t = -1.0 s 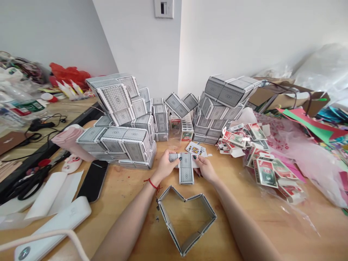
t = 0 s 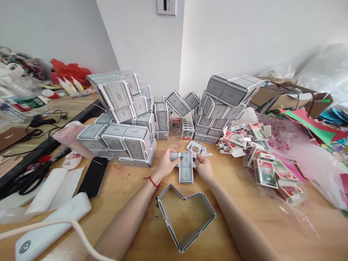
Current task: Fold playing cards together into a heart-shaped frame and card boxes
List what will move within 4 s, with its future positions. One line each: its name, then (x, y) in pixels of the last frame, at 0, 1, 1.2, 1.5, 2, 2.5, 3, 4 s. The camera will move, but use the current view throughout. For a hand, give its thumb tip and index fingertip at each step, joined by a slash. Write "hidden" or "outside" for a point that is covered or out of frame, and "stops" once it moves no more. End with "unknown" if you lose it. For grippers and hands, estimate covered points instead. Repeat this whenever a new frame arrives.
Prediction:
folded grey playing-card assembly: (184, 165) (185, 165) (184, 165) (184, 166) (186, 166) (184, 166) (184, 165) (182, 156)
left hand: (179, 159)/(176, 154) (181, 160)/(179, 151) (181, 160)/(178, 151) (180, 160)/(178, 151) (181, 161)/(180, 151) (181, 159)/(176, 147) (180, 159)/(176, 148) (176, 152)/(173, 147)

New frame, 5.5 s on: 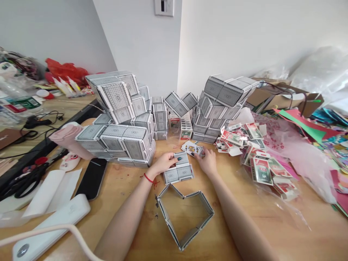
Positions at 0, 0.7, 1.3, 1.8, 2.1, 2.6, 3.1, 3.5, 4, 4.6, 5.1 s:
face playing card: (194, 149) (197, 149) (194, 155) (194, 156) (194, 157) (193, 155) (194, 155) (194, 154) (194, 156) (195, 158) (193, 159)
left hand: (181, 161)/(181, 163) (178, 158)/(179, 157) (178, 158)/(178, 158) (179, 159)/(179, 159) (180, 160)/(180, 161) (179, 158)/(179, 159) (177, 161)/(180, 156) stops
right hand: (195, 154)/(201, 147) (204, 151)/(205, 154) (202, 154)/(202, 154) (201, 154)/(199, 154) (201, 155)/(198, 154) (198, 152)/(197, 153) (199, 151)/(199, 152) (199, 151)/(198, 153) (199, 153)/(198, 155) (198, 156)/(199, 161) (195, 155)/(197, 163)

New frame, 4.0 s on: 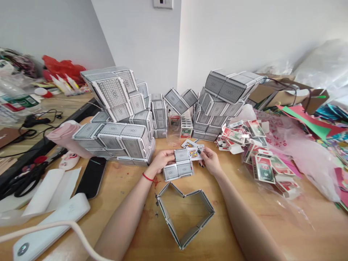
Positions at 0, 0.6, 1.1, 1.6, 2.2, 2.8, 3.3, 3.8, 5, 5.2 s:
left hand: (178, 158)/(181, 154) (179, 160)/(183, 155) (179, 160)/(183, 155) (179, 161)/(183, 156) (179, 162)/(183, 157) (180, 160)/(183, 156) (182, 158)/(179, 159) (181, 157)/(177, 159) (184, 159)/(183, 161) (183, 158)/(182, 158)
right hand: (199, 151)/(198, 152) (199, 154)/(199, 159) (195, 153)/(198, 160) (192, 155)/(196, 162) (190, 155)/(193, 162) (190, 154)/(193, 160) (195, 152)/(195, 160) (189, 159)/(187, 161) (186, 154)/(187, 157) (185, 156)/(186, 159)

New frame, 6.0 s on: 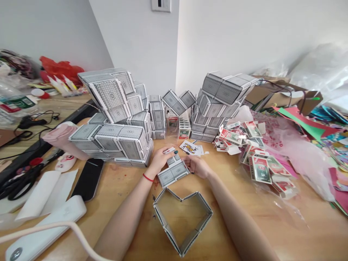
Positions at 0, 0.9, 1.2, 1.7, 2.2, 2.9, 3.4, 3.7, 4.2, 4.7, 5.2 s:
folded grey playing-card assembly: (173, 170) (172, 174) (173, 174) (175, 163) (181, 158) (175, 149) (172, 147) (171, 144) (174, 145) (173, 145) (175, 146)
face playing card: (189, 147) (189, 147) (189, 147) (190, 148) (195, 147) (198, 150) (192, 161) (175, 166) (177, 162) stops
left hand: (177, 154)/(176, 152) (178, 157)/(176, 157) (176, 154)/(176, 158) (167, 146)/(169, 143) (170, 151)/(167, 146) (164, 145)/(162, 144) (161, 145)/(161, 143) (161, 146)/(161, 143) (165, 148)/(168, 143) (166, 147)/(168, 143) (167, 148)/(166, 147)
right hand: (185, 157)/(182, 164) (179, 165)/(184, 171) (179, 164)/(183, 170) (193, 154)/(197, 145) (197, 153)/(202, 144) (202, 152)/(204, 156) (193, 167)/(190, 168) (180, 170)/(177, 168) (181, 162)/(180, 161) (182, 162)/(179, 161) (177, 164)/(175, 162)

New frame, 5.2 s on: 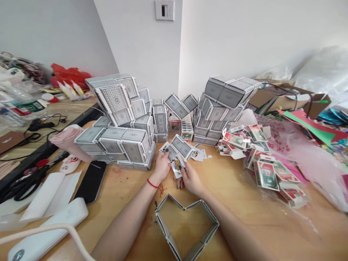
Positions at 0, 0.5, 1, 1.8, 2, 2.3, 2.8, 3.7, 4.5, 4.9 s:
folded grey playing-card assembly: (178, 149) (179, 150) (182, 150) (185, 153) (186, 153) (187, 153) (184, 151) (182, 151) (186, 153) (188, 153)
face playing card: (177, 167) (179, 167) (180, 165) (184, 165) (185, 164) (185, 164) (182, 162) (180, 162) (183, 163) (184, 163)
left hand: (170, 152)/(169, 150) (170, 151)/(167, 151) (170, 152)/(167, 149) (173, 155)/(173, 149) (173, 154)/(174, 149) (175, 155)/(175, 149) (170, 152)/(170, 148) (170, 153)/(170, 147) (174, 156)/(173, 150) (176, 156)/(175, 151)
right hand: (180, 168)/(178, 166) (181, 167)/(181, 169) (182, 166)/(184, 173) (188, 163)/(188, 167) (187, 162)/(188, 169) (187, 161)/(188, 170) (185, 161)/(186, 159) (184, 164)/(184, 171) stops

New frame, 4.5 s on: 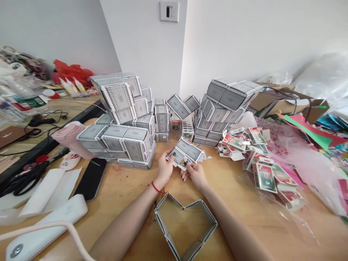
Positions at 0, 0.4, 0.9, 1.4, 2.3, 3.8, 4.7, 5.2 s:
folded grey playing-card assembly: (186, 153) (188, 154) (189, 154) (185, 152) (192, 155) (194, 159) (191, 157) (191, 157)
left hand: (174, 155)/(173, 150) (176, 156)/(175, 151) (178, 158)/(177, 151) (177, 158)/(176, 154) (187, 169)/(180, 154) (182, 164)/(182, 154) (184, 162)/(183, 165) (182, 161)/(180, 168)
right hand: (184, 163)/(183, 171) (185, 163)/(184, 170) (185, 163)/(184, 170) (186, 167)/(182, 171) (187, 160)/(184, 161) (184, 162)/(183, 167) (190, 158)/(185, 166) (189, 158)/(189, 169)

